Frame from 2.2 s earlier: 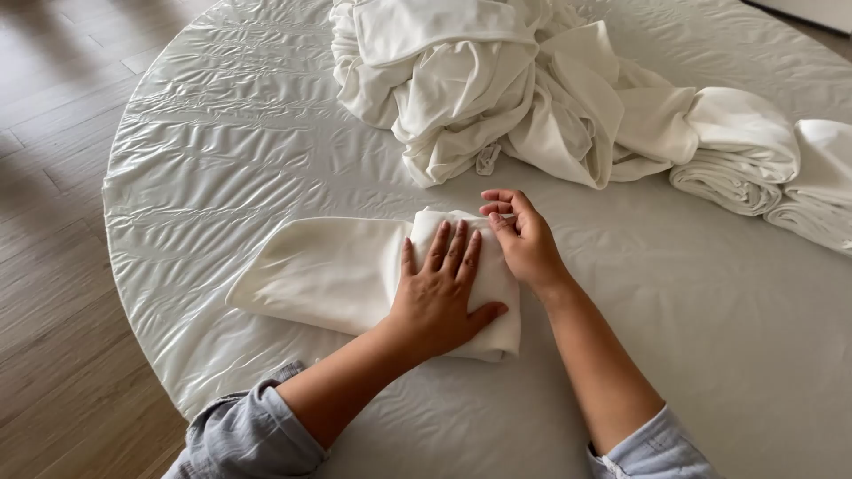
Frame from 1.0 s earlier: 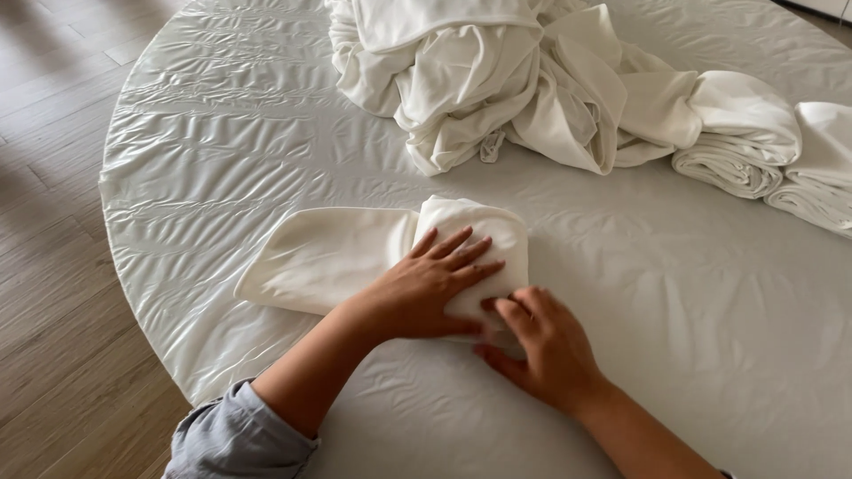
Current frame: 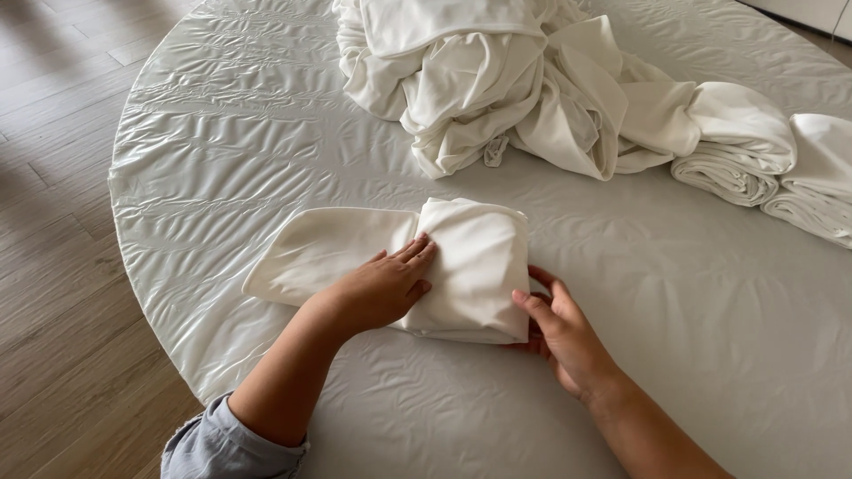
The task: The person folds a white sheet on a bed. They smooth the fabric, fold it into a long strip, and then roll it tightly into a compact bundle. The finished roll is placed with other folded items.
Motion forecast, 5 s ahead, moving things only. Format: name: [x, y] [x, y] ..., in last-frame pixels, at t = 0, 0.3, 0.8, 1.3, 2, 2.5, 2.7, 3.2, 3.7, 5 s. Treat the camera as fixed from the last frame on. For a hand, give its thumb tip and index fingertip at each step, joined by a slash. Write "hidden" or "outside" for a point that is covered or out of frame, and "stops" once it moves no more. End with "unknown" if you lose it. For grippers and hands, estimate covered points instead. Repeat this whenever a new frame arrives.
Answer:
white cloth sheet: [406, 269] [412, 266] [454, 262] [438, 267] [426, 269] [424, 268] [425, 269] [430, 266] [430, 264] [479, 280]
left hand: [426, 282]/[434, 244] [421, 284]/[411, 276] [463, 302]/[475, 269] [420, 292]/[423, 265] [372, 256]/[372, 232] [361, 238]/[369, 217] [369, 228]/[371, 218] [370, 270]/[362, 268] [375, 256]/[371, 233] [362, 224]/[350, 235]
right hand: [517, 291]/[529, 269] [504, 299]/[500, 272] [469, 348]/[502, 269] [464, 336]/[460, 285] [446, 345]/[416, 312] [374, 312]/[367, 250] [373, 314]/[360, 265] [355, 304]/[374, 294] [431, 265]/[453, 259] [583, 273]/[588, 247]

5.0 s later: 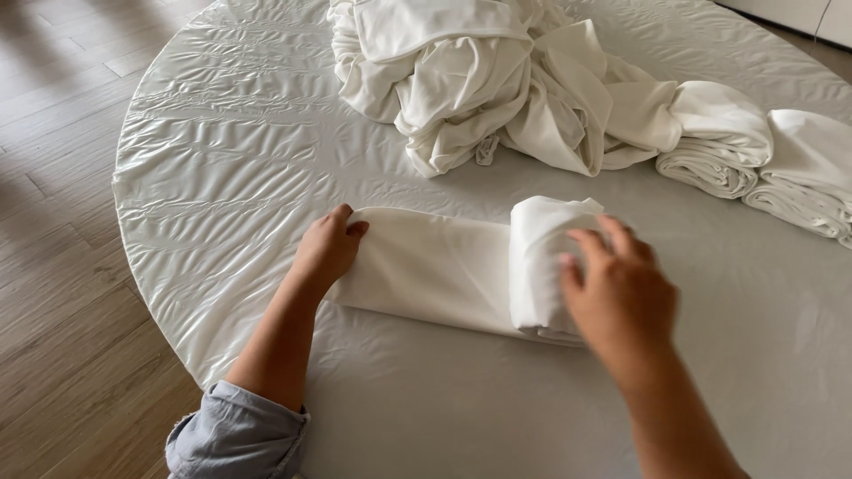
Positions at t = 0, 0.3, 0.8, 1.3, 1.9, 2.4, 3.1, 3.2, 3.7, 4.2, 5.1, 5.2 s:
white cloth sheet: [473, 273] [481, 272] [506, 289] [495, 286] [487, 283] [505, 290] [532, 296] [532, 295] [524, 302] stops
left hand: [359, 223]/[348, 235] [360, 225]/[344, 236] [331, 219]/[321, 230] [313, 214]/[304, 222] [442, 230]/[433, 211] [540, 246]/[533, 238] [554, 273]/[541, 267] [557, 277]/[540, 272] [538, 279]/[535, 266] [539, 283]/[541, 267] [545, 271]/[542, 257] [538, 254]/[528, 252]
right hand: [570, 262]/[575, 239] [516, 302]/[499, 267] [700, 284]/[702, 293] [697, 291]/[680, 246] [670, 324]/[704, 271] [838, 307]/outside [608, 281]/[626, 268] [611, 284]/[625, 269] [632, 285]/[625, 278] [626, 288]/[607, 276] [584, 284]/[580, 270] [590, 267]/[582, 249]

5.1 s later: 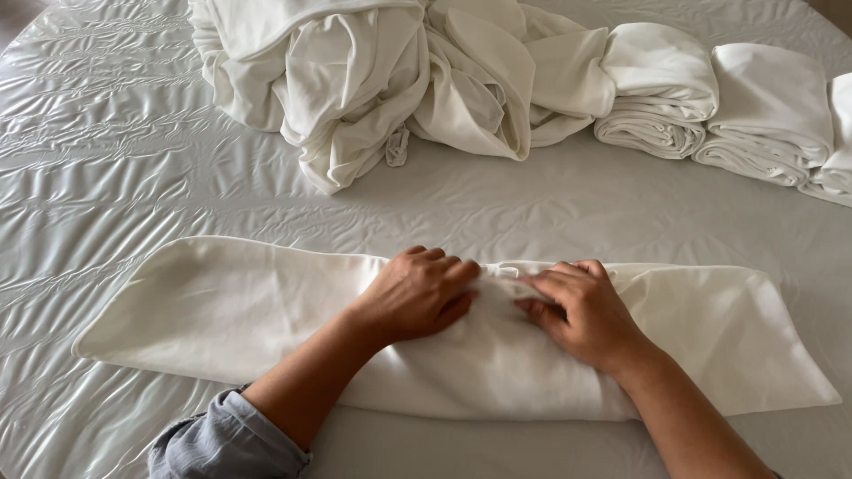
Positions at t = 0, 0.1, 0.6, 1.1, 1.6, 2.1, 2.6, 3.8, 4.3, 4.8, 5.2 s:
white cloth sheet: [459, 341] [460, 341] [456, 334] [454, 329] [447, 326] [442, 324] [429, 314] [421, 308] [417, 313] [408, 318] [438, 323]
left hand: [471, 298]/[466, 281] [462, 278]/[451, 275] [427, 274]/[409, 274] [413, 253]/[388, 273] [411, 252]/[382, 271] [335, 249]/[286, 275] [256, 225]/[222, 264] [566, 256]/[552, 250] [554, 251]/[540, 258] [558, 250]/[542, 254] [566, 257]/[538, 258]
right hand: [519, 305]/[515, 285] [523, 284]/[513, 261] [539, 258]/[565, 274] [574, 259]/[596, 286] [599, 246]/[628, 280] [664, 245]/[715, 286] [746, 234]/[773, 289] [753, 241]/[760, 246] [768, 242]/[766, 289] [754, 248]/[765, 269] [782, 292]/[795, 325]

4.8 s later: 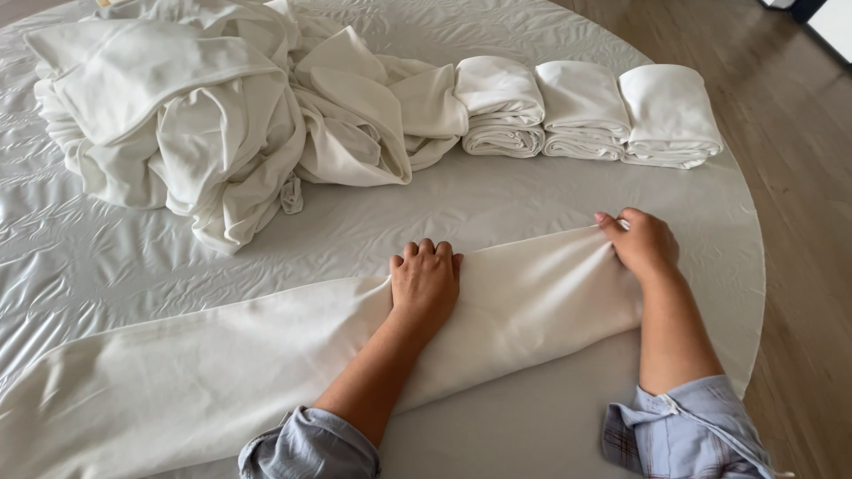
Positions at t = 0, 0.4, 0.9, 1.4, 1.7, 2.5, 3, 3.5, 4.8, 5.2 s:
white cloth sheet: [339, 357] [368, 352] [363, 351] [356, 351] [368, 351] [364, 349] stops
left hand: [455, 256]/[445, 263] [464, 261]/[443, 268] [474, 274]/[441, 276] [461, 267]/[449, 275] [472, 274]/[474, 256] [461, 262]/[447, 266] [447, 270]/[429, 274] [444, 262]/[431, 269] stops
right hand: [601, 216]/[616, 231] [623, 245]/[645, 268] [639, 263]/[652, 272] [604, 218]/[618, 236] [593, 215]/[603, 211] [495, 262]/[500, 255] [506, 252]/[509, 232] [577, 228]/[579, 226] [606, 217]/[626, 209] [525, 248]/[527, 224]

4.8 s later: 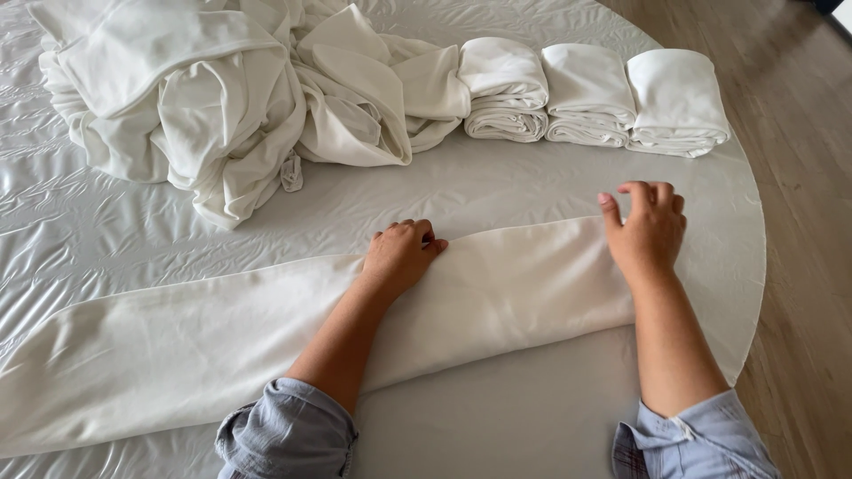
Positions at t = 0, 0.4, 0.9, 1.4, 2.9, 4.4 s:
white cloth sheet: [353, 326] [352, 326] [348, 325] [351, 324] [325, 326] [321, 328]
left hand: [440, 243]/[428, 247] [439, 241]/[428, 248] [442, 242]/[428, 248] [441, 240]/[428, 247] [528, 319]/[510, 269] [489, 289]/[487, 235]
right hand: [605, 201]/[625, 194] [521, 231]/[525, 208] [618, 215]/[644, 233] [619, 232]/[647, 256] [546, 260]/[535, 233] [557, 239]/[543, 217]

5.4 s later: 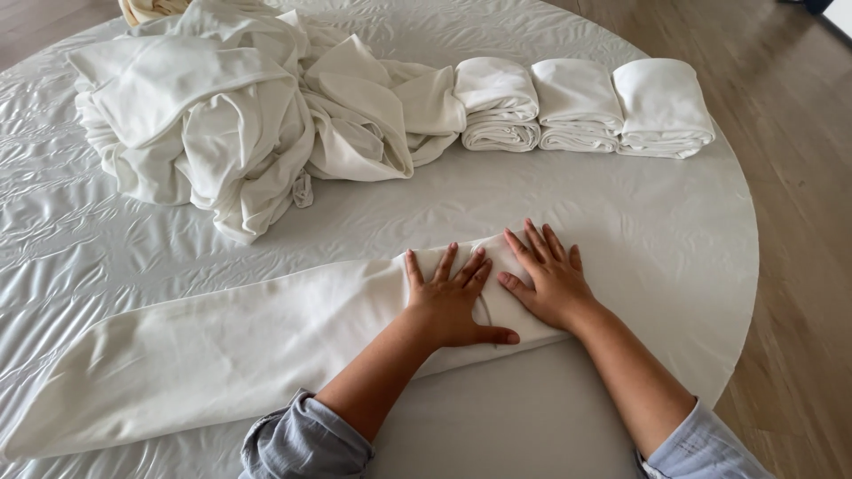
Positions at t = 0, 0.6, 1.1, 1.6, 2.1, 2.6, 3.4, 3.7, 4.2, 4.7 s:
white cloth sheet: [333, 333] [332, 331] [333, 332] [320, 332] [319, 333] [321, 331] [265, 343] stops
left hand: [519, 336]/[486, 264] [519, 343]/[488, 264] [518, 343]/[490, 264] [507, 307]/[487, 260] [497, 311]/[470, 251] [497, 311]/[463, 251] [441, 307]/[430, 254] [428, 292]/[432, 253] [378, 294]/[380, 264] [378, 294]/[379, 261]
right hand: [499, 273]/[505, 232] [536, 276]/[554, 233] [544, 265]/[558, 218] [549, 265]/[556, 210] [545, 268]/[551, 206] [532, 266]/[546, 197] [432, 309]/[394, 238] [431, 300]/[408, 225] [408, 308]/[407, 252] [425, 272]/[408, 255]

